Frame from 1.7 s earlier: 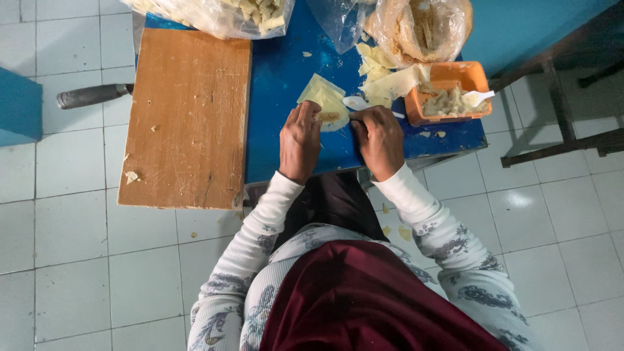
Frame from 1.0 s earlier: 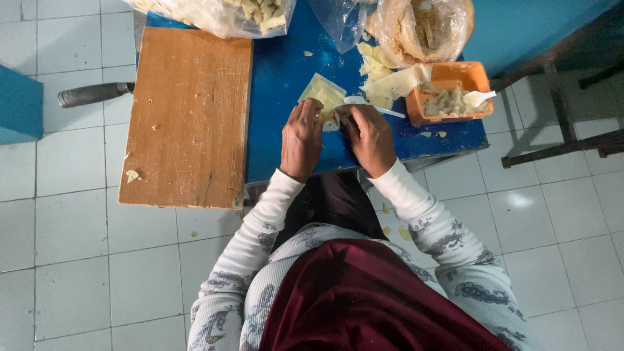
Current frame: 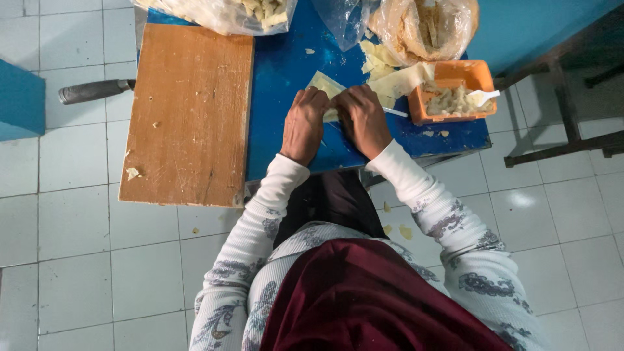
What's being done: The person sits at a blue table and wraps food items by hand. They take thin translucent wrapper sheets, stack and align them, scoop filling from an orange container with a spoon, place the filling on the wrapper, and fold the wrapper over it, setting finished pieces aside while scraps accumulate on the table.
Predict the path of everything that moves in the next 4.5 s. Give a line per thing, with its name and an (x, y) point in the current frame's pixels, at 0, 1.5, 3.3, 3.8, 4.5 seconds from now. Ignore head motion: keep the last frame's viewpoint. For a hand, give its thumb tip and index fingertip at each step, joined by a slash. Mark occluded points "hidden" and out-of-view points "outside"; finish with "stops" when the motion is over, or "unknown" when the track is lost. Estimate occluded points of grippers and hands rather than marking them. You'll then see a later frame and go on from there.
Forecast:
white plastic spoon: (393, 112) (393, 112) (393, 112) (370, 108) (449, 30)
left hand: (322, 106)/(324, 105) (324, 110)/(321, 102) (337, 137)/(335, 111) stops

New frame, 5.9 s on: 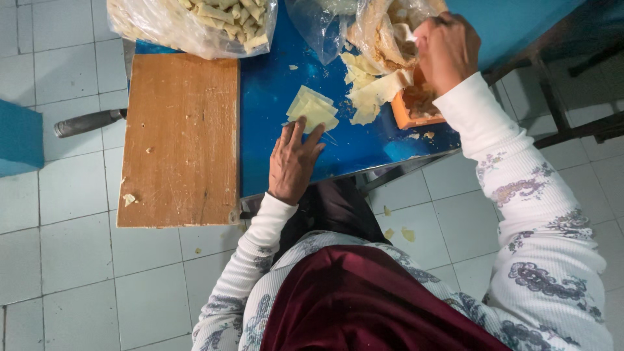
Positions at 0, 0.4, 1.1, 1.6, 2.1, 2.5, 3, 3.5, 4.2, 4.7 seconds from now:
white plastic spoon: (410, 36) (410, 51) (342, 90) (328, 112) (329, 111) (331, 108) (378, 68) (391, 63) (410, 54) (410, 54)
left hand: (322, 148)/(322, 124) (322, 148)/(322, 125) (298, 129)/(286, 116) (300, 127)/(290, 121) (300, 120)/(299, 119) (298, 122)/(296, 121) (312, 125)/(301, 114) (314, 131)/(309, 117) (314, 129)/(311, 117) (302, 111)/(305, 111)
right hand: (426, 39)/(424, 41) (418, 50)/(417, 47) (360, 92)/(358, 87) (343, 112)/(341, 109) (345, 110)/(342, 108) (345, 106)/(341, 103) (396, 74)/(394, 68) (401, 59)/(393, 56) (331, 129)/(330, 115) (324, 113)/(327, 106)

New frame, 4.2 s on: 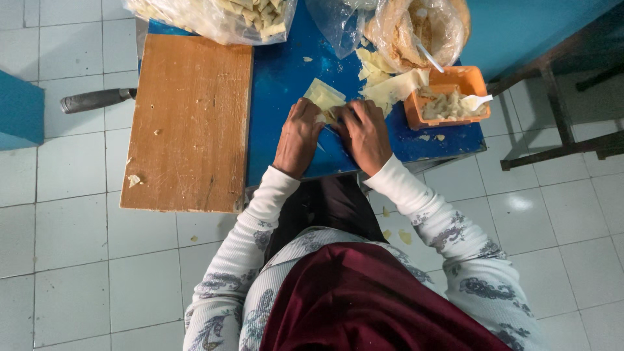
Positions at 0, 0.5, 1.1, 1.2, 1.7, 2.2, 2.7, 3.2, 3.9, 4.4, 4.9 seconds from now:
thin pale yellow wrapper sheet: (327, 106) (325, 101) (324, 100) (323, 100) (324, 97) (323, 95) (322, 91) (323, 88) hidden hidden hidden
thin pale yellow wrapper sheet: hidden hidden hidden hidden hidden hidden (322, 106) (322, 106) (322, 106) (334, 104) (328, 126)
left hand: (322, 124)/(320, 111) (311, 105)/(314, 105) (324, 113)/(318, 110) (322, 113)/(319, 108) (319, 103)/(318, 101) (319, 107)/(316, 103) (311, 113)/(298, 95) (313, 111)/(301, 98) (313, 109)/(303, 98) (316, 94)/(316, 89) (314, 125)/(304, 111)
right hand: (339, 125)/(340, 111) (334, 109)/(337, 102) (328, 115)/(331, 108) (329, 115)/(331, 107) (328, 110)/(334, 103) (338, 108)/(330, 99) (336, 96)/(322, 81) (331, 92)/(322, 69) unknown

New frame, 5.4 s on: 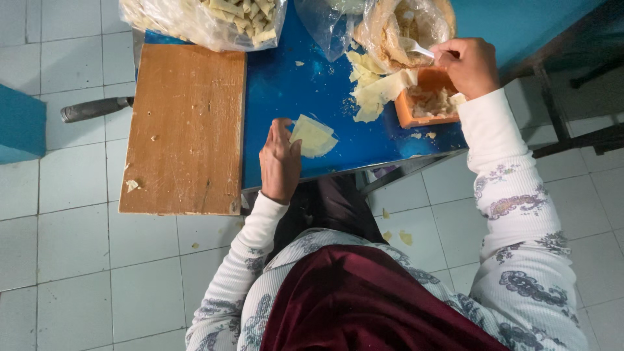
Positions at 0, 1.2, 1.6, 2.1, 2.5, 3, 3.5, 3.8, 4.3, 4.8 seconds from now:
white plastic spoon: (418, 49) (392, 73) (334, 139) (332, 144) (334, 135) (371, 94) (410, 50) stops
left hand: (297, 142)/(288, 121) (300, 152)/(285, 134) (300, 150)/(293, 145) (298, 148)/(294, 147) (298, 147)/(295, 148) (307, 150)/(301, 142) (312, 161)/(305, 141) (313, 162)/(306, 141) (316, 163)/(308, 143) (307, 136)/(305, 136)
right hand: (438, 53)/(434, 46) (409, 82)/(404, 77) (351, 139)/(347, 135) (352, 151)/(344, 144) (361, 140)/(351, 134) (418, 48)/(416, 37) (344, 150)/(338, 137) (335, 156)/(328, 138) (331, 147)/(328, 140) (323, 139)/(319, 133)

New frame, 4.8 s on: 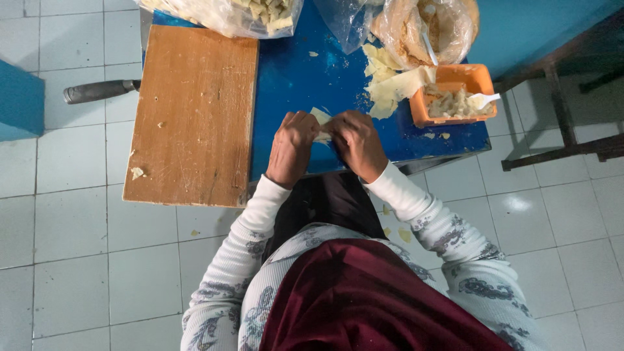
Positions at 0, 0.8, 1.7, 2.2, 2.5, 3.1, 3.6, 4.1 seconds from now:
white plastic spoon: (428, 47) (428, 47) (428, 47) (428, 47) (428, 43) (429, 38) (438, 33) (437, 42)
thin pale yellow wrapper sheet: (322, 126) (322, 125) (318, 112) (320, 63) hidden hidden hidden hidden
left hand: (316, 130)/(314, 130) (317, 130)/(315, 128) (325, 159)/(321, 135) (331, 160)/(331, 136) (331, 161)/(332, 136) (329, 160)/(331, 137) stops
right hand: (332, 134)/(328, 127) (326, 130)/(328, 124) (340, 112)/(315, 89) (325, 62)/(316, 43) unknown

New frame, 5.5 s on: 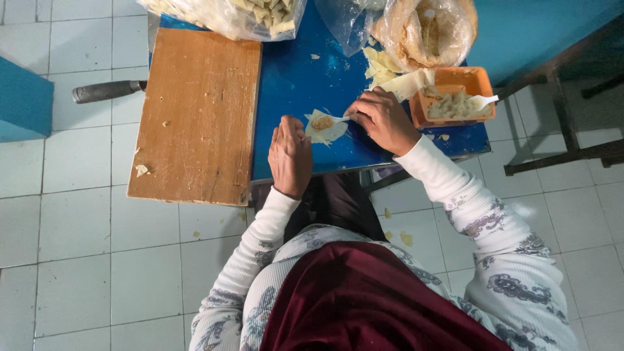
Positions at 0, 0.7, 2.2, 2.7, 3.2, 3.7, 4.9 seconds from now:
white plastic spoon: (337, 120) (338, 120) hidden (436, 55) stops
left hand: (306, 138)/(298, 126) (307, 137)/(315, 122) (310, 133)/(308, 118) (319, 139)/(312, 121) (325, 147)/(315, 125) (325, 149)/(317, 127) (319, 126)/(313, 124)
right hand: (354, 116)/(351, 114) (354, 117)/(351, 115) (421, 42)/(418, 43) (346, 127)/(349, 125) (344, 126)/(346, 120) (334, 133)/(334, 126) (326, 124)/(327, 117)

